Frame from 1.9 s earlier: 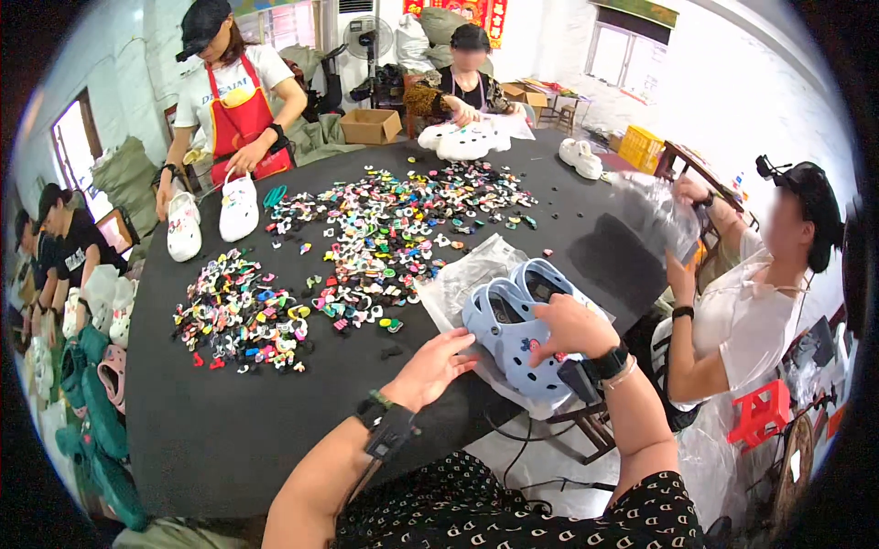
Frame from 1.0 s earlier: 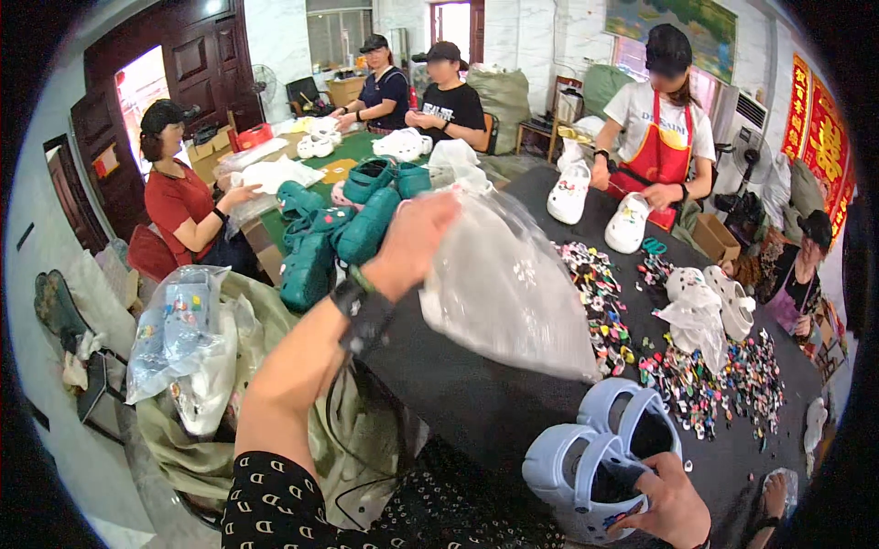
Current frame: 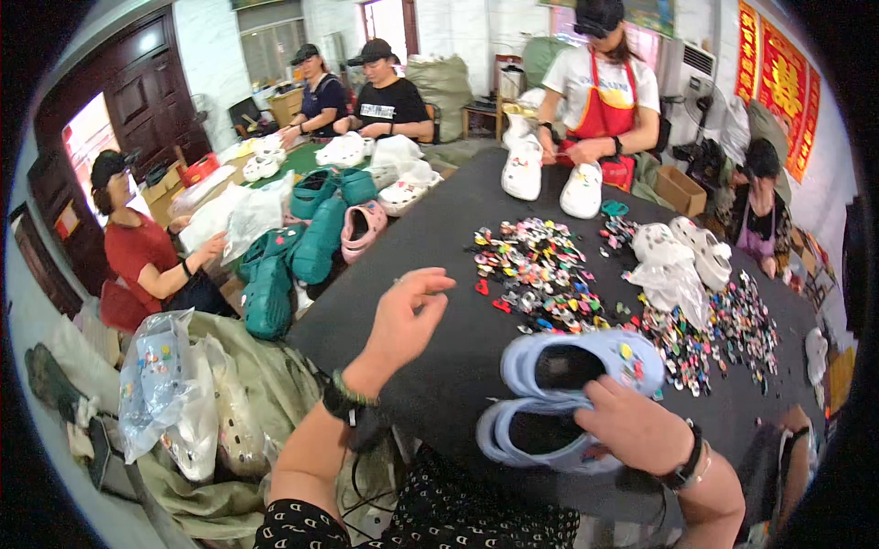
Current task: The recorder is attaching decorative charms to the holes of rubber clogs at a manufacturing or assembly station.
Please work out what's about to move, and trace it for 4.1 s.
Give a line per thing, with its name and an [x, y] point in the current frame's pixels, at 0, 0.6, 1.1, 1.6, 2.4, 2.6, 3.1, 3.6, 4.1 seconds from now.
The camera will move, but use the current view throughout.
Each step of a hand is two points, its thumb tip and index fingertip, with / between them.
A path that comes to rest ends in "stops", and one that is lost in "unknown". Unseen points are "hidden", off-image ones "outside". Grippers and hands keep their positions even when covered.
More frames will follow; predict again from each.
light blue clog with rainbow charm: [556, 436] [543, 421] [532, 421] [528, 424] [530, 424] [529, 424] [534, 427] [528, 435] [527, 440]
light blue clog with red bow charm: [582, 365] [554, 356] stops
small red and white charm: hidden hidden hidden hidden hidden hidden [642, 358] [570, 415] [562, 432]
left hand: [438, 300]/[444, 282] [542, 436]/[547, 414] [569, 406]/[564, 413] [559, 407]/[565, 407] [553, 404]/[561, 407] [550, 402]/[556, 405] [561, 413]/[567, 414] [558, 427]/[568, 421] [557, 446]/[565, 439]
right hand: [595, 445]/[591, 426] [619, 441]/[636, 393] [582, 458]/[617, 409] [630, 440]/[638, 423] [631, 418]/[640, 411] [635, 383]/[643, 374] [641, 362]/[642, 359] [581, 421]/[582, 414] [572, 429]/[579, 395]

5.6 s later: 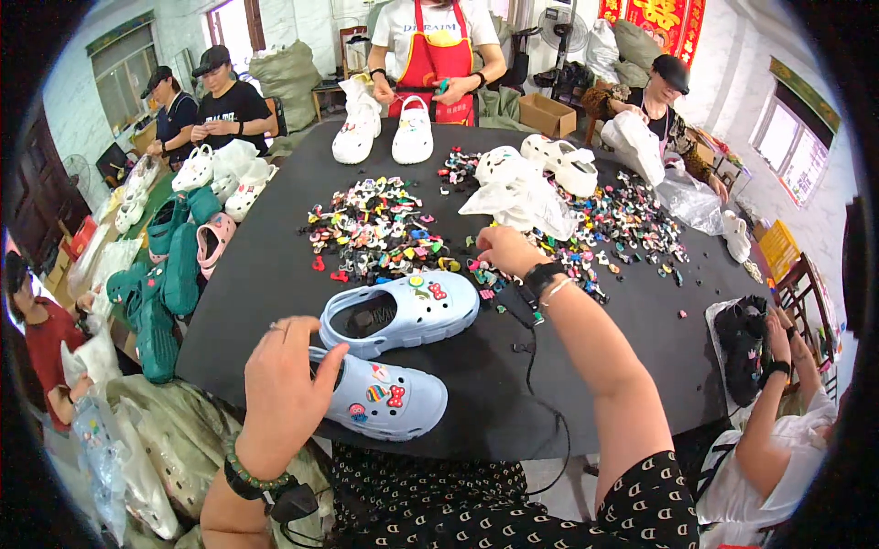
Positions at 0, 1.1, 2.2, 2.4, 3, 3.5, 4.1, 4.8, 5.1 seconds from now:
light blue clog with rainbow charm: [374, 395] [374, 395] [374, 395] [374, 395] [377, 392] [378, 392] [376, 385] [221, 263] [109, 248]
light blue clog with red bow charm: [401, 312] [410, 312] [400, 312] [423, 310] [410, 314] [414, 316] [407, 304] [222, 216] [171, 219]
small red and white charm: [379, 372] [383, 373] hidden hidden [392, 370] [399, 379] [399, 370] hidden hidden
small purple charm: hidden [439, 285] [399, 306] [400, 312] [401, 327] [404, 329] [401, 297] hidden hidden
left hand: [340, 352]/[321, 336] [416, 300]/[411, 305] [403, 327]/[398, 320] [430, 320]/[428, 311] [352, 357]/[348, 343] [314, 345]/[318, 337] [322, 333]/[325, 316] [169, 247]/[158, 256] [139, 234]/[121, 239]
right hand: [481, 260]/[483, 251] [447, 287]/[440, 279] [408, 312]/[378, 284] [437, 297]/[411, 270] [497, 334]/[493, 305] [525, 405]/[526, 386] [514, 425]/[517, 411] [515, 409]/[520, 404] [519, 405]/[525, 402]

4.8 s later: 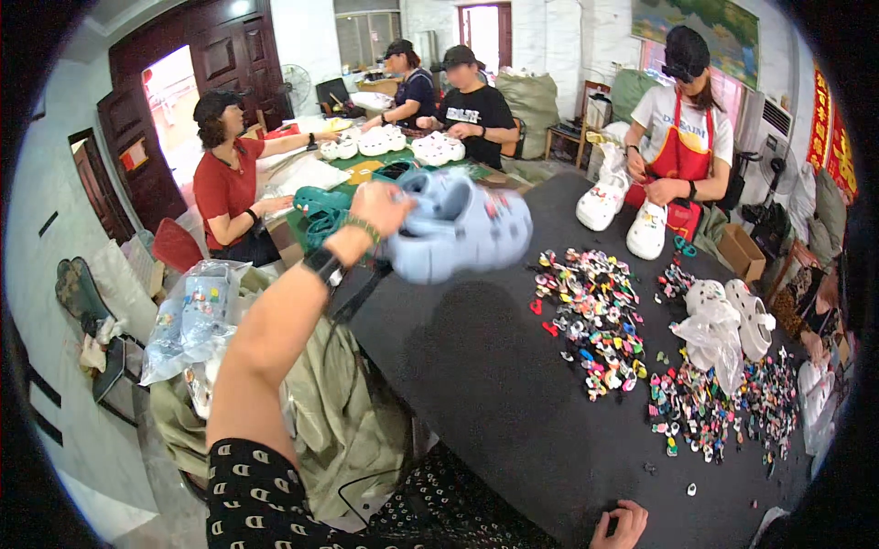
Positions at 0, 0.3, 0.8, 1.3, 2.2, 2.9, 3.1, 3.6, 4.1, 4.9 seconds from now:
light blue clog with rainbow charm: [446, 247] [336, 162] [338, 190] stops
light blue clog with red bow charm: [470, 209] [414, 178] [403, 182] stops
bagged pair of blue clogs: [192, 316] [192, 316] [178, 328] [223, 274] [704, 454] [782, 432] [781, 446] [780, 450] [780, 453] [782, 466]
bagged pair of cream clogs: [268, 362] [268, 362] [268, 362] [268, 362] [268, 362] [268, 362] [268, 362] [258, 371] [273, 384] [405, 368]
bagged pair of white clogs: [222, 362] [222, 362] [222, 362] [222, 362] [222, 362] [222, 362] [222, 362] [200, 347] [216, 343] [353, 398]
left hand: [416, 206]/[398, 205] [384, 174]/[359, 165] [226, 273]/[221, 271] [203, 314]/[202, 283] [616, 536]/[649, 542] [325, 297]/[330, 266] [266, 306]/[237, 270] [235, 312]/[230, 302] [258, 304]/[253, 297] [254, 194]/[271, 181]
right hand: [610, 515]/[617, 513] [613, 514]/[619, 514] [616, 512]/[621, 512] [592, 510]/[610, 489] [672, 537]/[686, 495] [783, 469]/[774, 464] [754, 381]/[744, 379] [718, 338]/[716, 331] [766, 496]/[776, 490] [564, 475]/[633, 379]

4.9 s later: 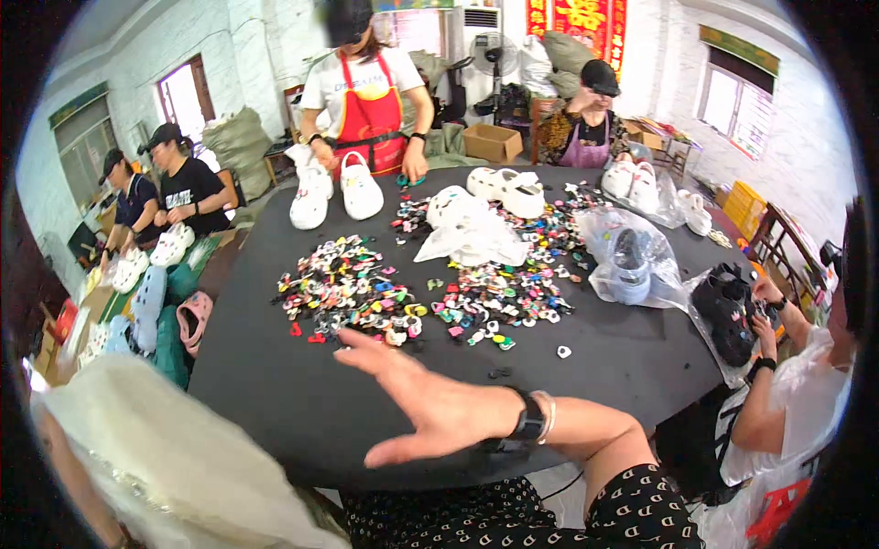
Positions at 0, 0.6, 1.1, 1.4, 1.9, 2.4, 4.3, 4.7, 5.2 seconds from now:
bagged pair of cream clogs: [192, 467] [480, 410] [468, 384] [506, 342] [642, 212] [630, 203] stops
bagged pair of white clogs: [205, 525] [394, 390] [450, 386] [445, 394] [406, 418] [395, 411] hidden [591, 236] [598, 238]
left hand: [58, 411]/[60, 392] [447, 380]/[466, 356] [414, 408]/[423, 394] [406, 431]/[409, 416] [431, 454]/[436, 439] [439, 461]/[442, 447] [303, 482]/[293, 475] [267, 492]/[259, 484] [215, 536]/[194, 531]
right hand: [377, 458]/[343, 351] [467, 401]/[514, 323] [501, 351]/[516, 349] [545, 301]/[543, 296] [655, 223]/[650, 226] [526, 312]/[516, 275] unknown

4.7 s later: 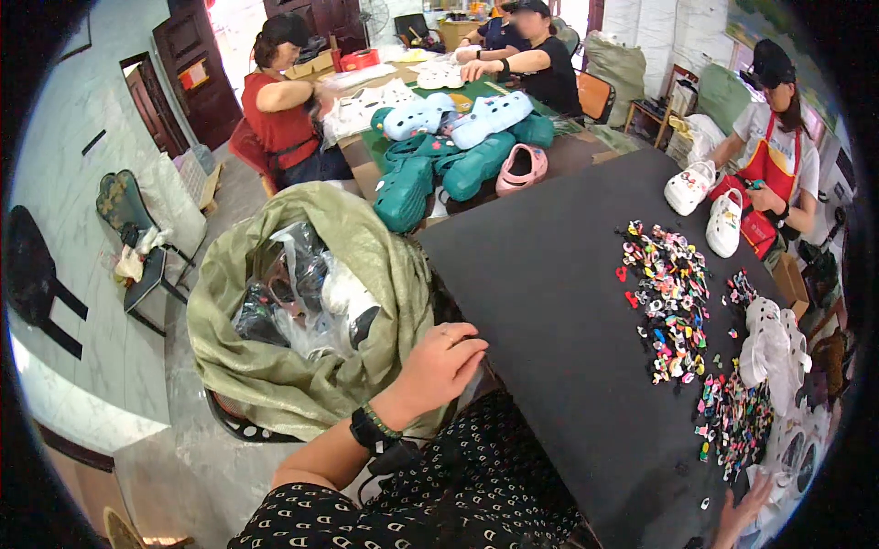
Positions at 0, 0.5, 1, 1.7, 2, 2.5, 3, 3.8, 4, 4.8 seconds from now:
pair of white clogs with charms: [349, 302] [349, 302] [342, 293] [335, 284] [293, 237] [219, 174] [640, 308] [625, 318] [611, 311] [641, 367]
clear plastic bag: hidden hidden hidden [328, 285] [288, 239] [244, 197] [624, 316] [598, 313] [588, 308] [609, 337]
left hand: [477, 355]/[482, 344] [349, 310]/[335, 287] [334, 313]/[324, 288] [359, 317]/[337, 304] [288, 273]/[289, 277] [197, 236]/[195, 216] [576, 329]/[569, 272] [540, 303]/[559, 302] [525, 298]/[545, 299] [523, 300]/[522, 265]
right hand: [735, 487]/[762, 472] [637, 511]/[662, 490] [626, 503]/[650, 488] [644, 496]/[662, 484] [644, 498]/[663, 484] [645, 495]/[664, 482] [641, 499]/[661, 486] [614, 492]/[633, 473] [611, 479]/[629, 454] [633, 408]/[642, 388]

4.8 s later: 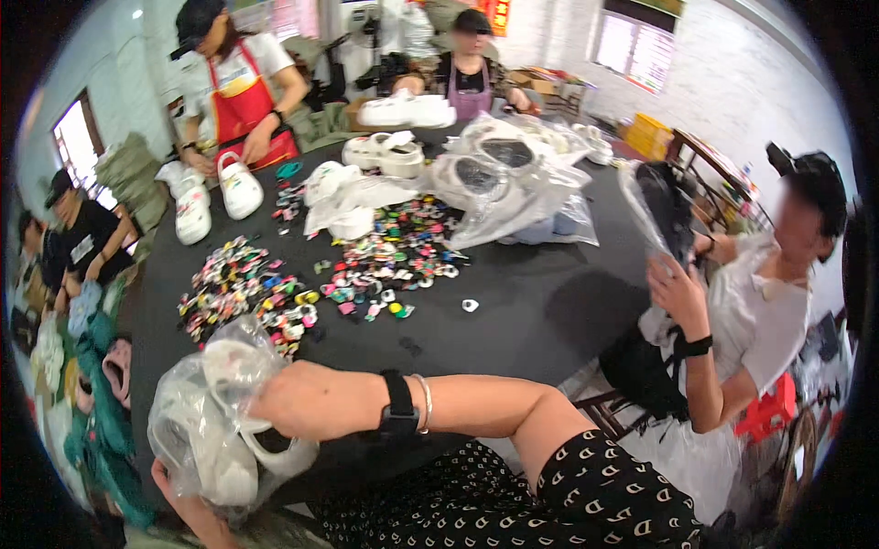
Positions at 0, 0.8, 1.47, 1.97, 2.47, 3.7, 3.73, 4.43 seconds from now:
pair of white clogs with charms: [231, 419] [261, 408] [294, 444] [314, 472] [355, 427] [324, 402] [323, 402] [331, 396]
clear plastic bag: [227, 412] [261, 409] [216, 471] [244, 483] [148, 419] [154, 437] [155, 436] [120, 429]
left hand: [190, 468]/[168, 450] [224, 472]/[210, 465] [182, 451]/[184, 443] [262, 407]/[265, 400] [102, 452]/[110, 458] [201, 451]/[185, 424] [202, 448]/[188, 423] [132, 435]/[133, 431]
right hand: [284, 422]/[265, 409] [292, 487]/[278, 480] [368, 468]/[348, 466] [410, 479]/[395, 479] [471, 456]/[447, 436] [399, 434]/[383, 429] stops

